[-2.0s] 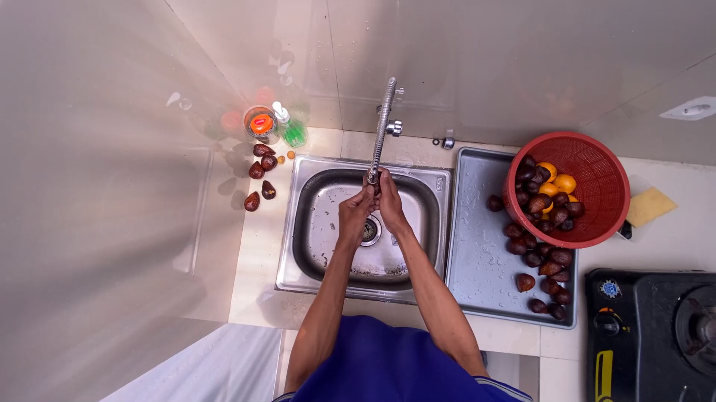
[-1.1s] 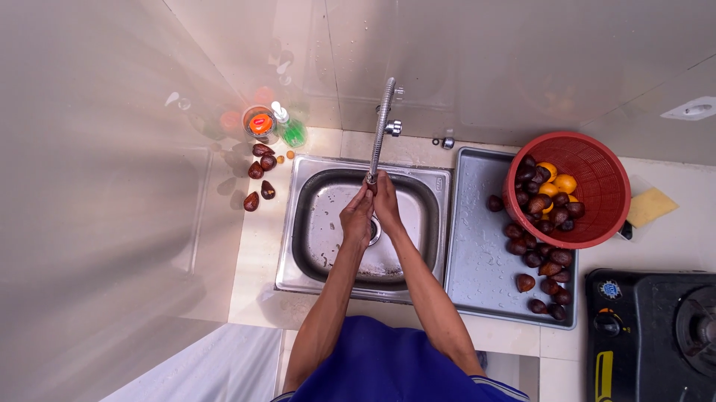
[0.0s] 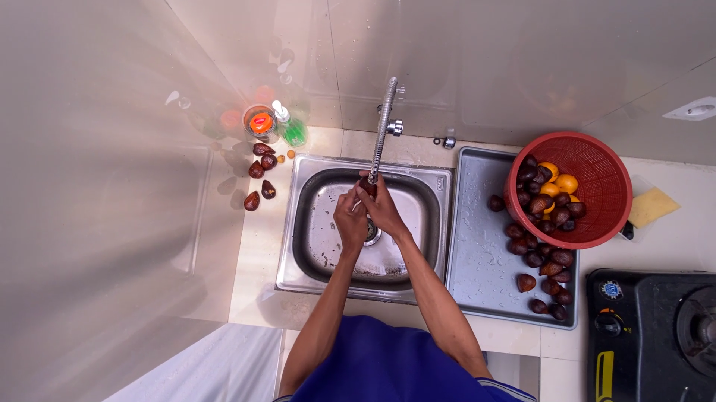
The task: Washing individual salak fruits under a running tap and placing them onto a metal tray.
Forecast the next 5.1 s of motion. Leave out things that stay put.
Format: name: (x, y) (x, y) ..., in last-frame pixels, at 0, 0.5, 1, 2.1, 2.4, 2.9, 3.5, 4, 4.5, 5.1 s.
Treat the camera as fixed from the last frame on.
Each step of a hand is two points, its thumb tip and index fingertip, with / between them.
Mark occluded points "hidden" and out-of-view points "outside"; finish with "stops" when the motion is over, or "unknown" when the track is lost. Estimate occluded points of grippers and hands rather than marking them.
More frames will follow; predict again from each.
left hand: (373, 199)/(357, 186) (376, 201)/(358, 186) (368, 206)/(351, 190) (364, 207)/(350, 192) (362, 205)/(349, 190) (356, 202)/(347, 191) stops
right hand: (356, 192)/(359, 174) (378, 178)/(365, 180) (377, 171)/(370, 177) (369, 180)/(370, 177) (375, 174)/(367, 182) (388, 163)/(365, 177) (373, 177)/(370, 174) (372, 181)/(370, 182) (358, 188)/(357, 181) (364, 178)/(361, 173)

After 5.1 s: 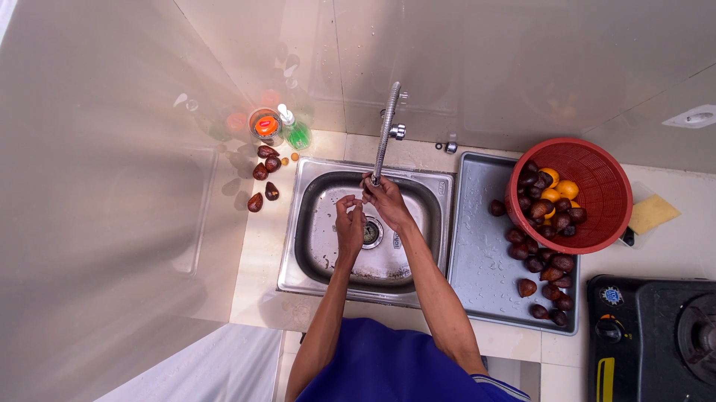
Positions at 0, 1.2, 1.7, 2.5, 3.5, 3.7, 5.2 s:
dark brown salak fruit: (373, 184) (370, 190) (371, 188) (376, 192) (384, 182) (381, 180) (575, 222)
left hand: (358, 205)/(354, 197) (368, 185)/(374, 184) (371, 183)/(372, 183) (367, 189)/(378, 198) (377, 187)/(376, 187) (373, 185)/(373, 183) (385, 267)/(382, 258)
right hand: (366, 180)/(364, 176) (380, 176)/(365, 180) (373, 180)/(365, 176) (368, 189)/(372, 174) (384, 184)/(381, 169) (379, 185)/(378, 170) (574, 218)/(580, 207)

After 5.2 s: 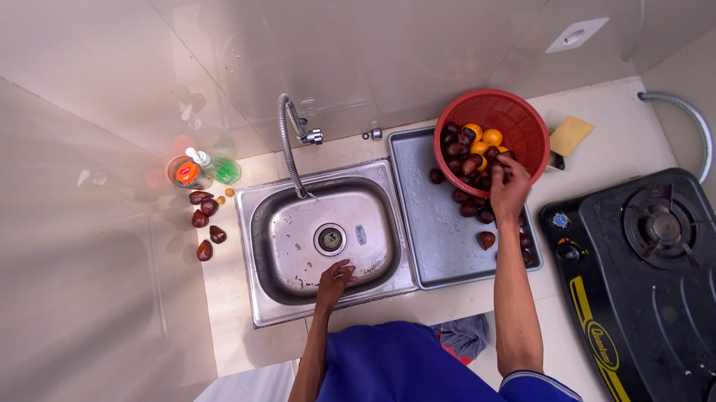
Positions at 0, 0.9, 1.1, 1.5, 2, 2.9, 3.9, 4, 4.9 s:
reddish brown salak fruit: (469, 209) (389, 214) (345, 202) (312, 201) stops
left hand: (354, 268)/(349, 261) (341, 263)/(339, 258) (333, 263)/(333, 258) (323, 274)/(317, 269) (324, 273)/(316, 268) (325, 275)/(316, 269) (326, 277)/(320, 271) (326, 278)/(320, 272) (296, 206)/(304, 198)
right hand: (499, 165)/(500, 153) (394, 206)/(389, 198) (337, 199)/(335, 190) (296, 203)/(300, 196) (312, 188)/(304, 191) (313, 185)/(305, 196) (309, 190)/(301, 188) (320, 184)/(305, 193) (309, 190)/(300, 189)

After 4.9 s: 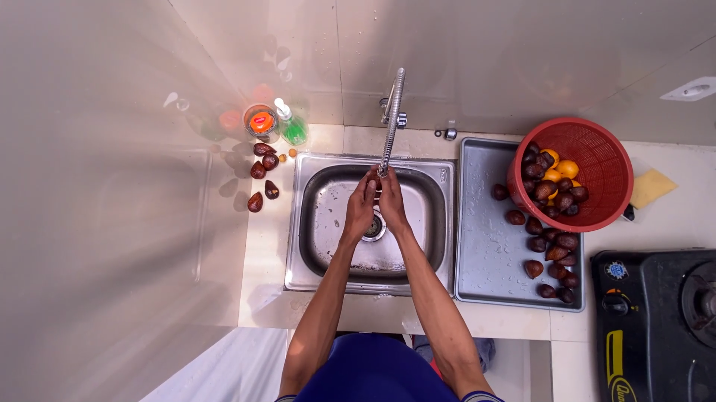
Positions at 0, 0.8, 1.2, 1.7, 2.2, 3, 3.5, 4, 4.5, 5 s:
left hand: (364, 184)/(370, 178) (362, 177)/(376, 181) (381, 181)/(378, 174) (372, 176)/(375, 175) (373, 176)/(387, 189) (367, 170)/(380, 185) (369, 167)/(381, 183) (373, 167)/(383, 189) (369, 171)/(379, 189) (377, 172)/(385, 186)
right hand: (383, 172)/(373, 169) (376, 175)/(372, 166) (375, 178)/(374, 165) (374, 179)/(372, 166) (384, 172)/(376, 166) (377, 175)/(380, 164) (364, 186)/(369, 165) (355, 191)/(361, 166) (361, 185)/(369, 161) (364, 185)/(375, 163)

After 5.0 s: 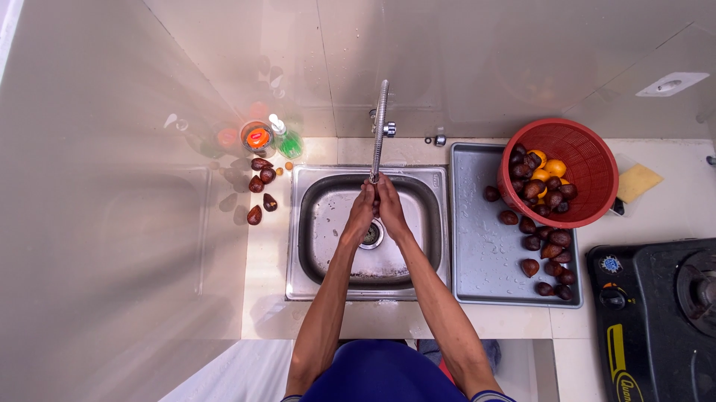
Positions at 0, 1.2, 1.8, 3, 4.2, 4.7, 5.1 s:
left hand: (371, 181)/(380, 193) (371, 180)/(369, 177) (372, 180)/(385, 182) (386, 188)/(383, 181) (386, 197)/(378, 181) (364, 197)/(355, 179) (359, 186)/(362, 181)
right hand: (360, 194)/(369, 172) (373, 188)/(372, 174) (385, 175)/(374, 169) (379, 172)/(358, 176) (380, 168)/(368, 186) (364, 186)/(368, 177) (375, 181)/(370, 181)

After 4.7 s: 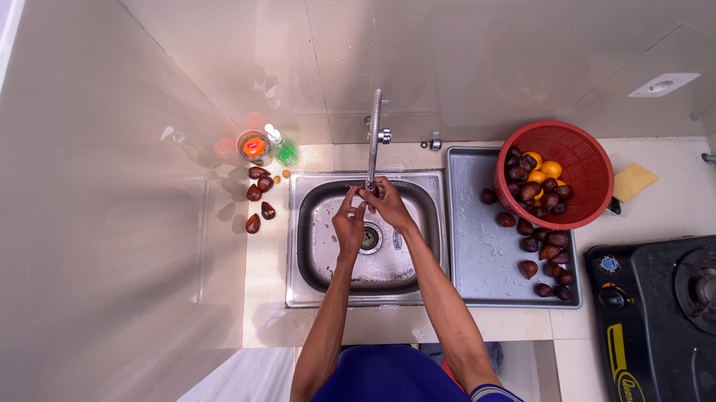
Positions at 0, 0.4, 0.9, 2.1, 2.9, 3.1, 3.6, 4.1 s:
left hand: (361, 203)/(352, 185) (355, 192)/(358, 186) (366, 191)/(367, 179) (367, 196)/(361, 180) (366, 196)/(367, 191) (363, 193)/(366, 191) (364, 192)/(371, 197) (366, 192)/(376, 204)
right hand: (360, 192)/(364, 183) (372, 187)/(367, 187) (375, 201)/(375, 173) (373, 185)/(368, 187) (375, 182)/(360, 190) (354, 193)/(356, 186) (359, 188)/(358, 179) (363, 188)/(365, 185)

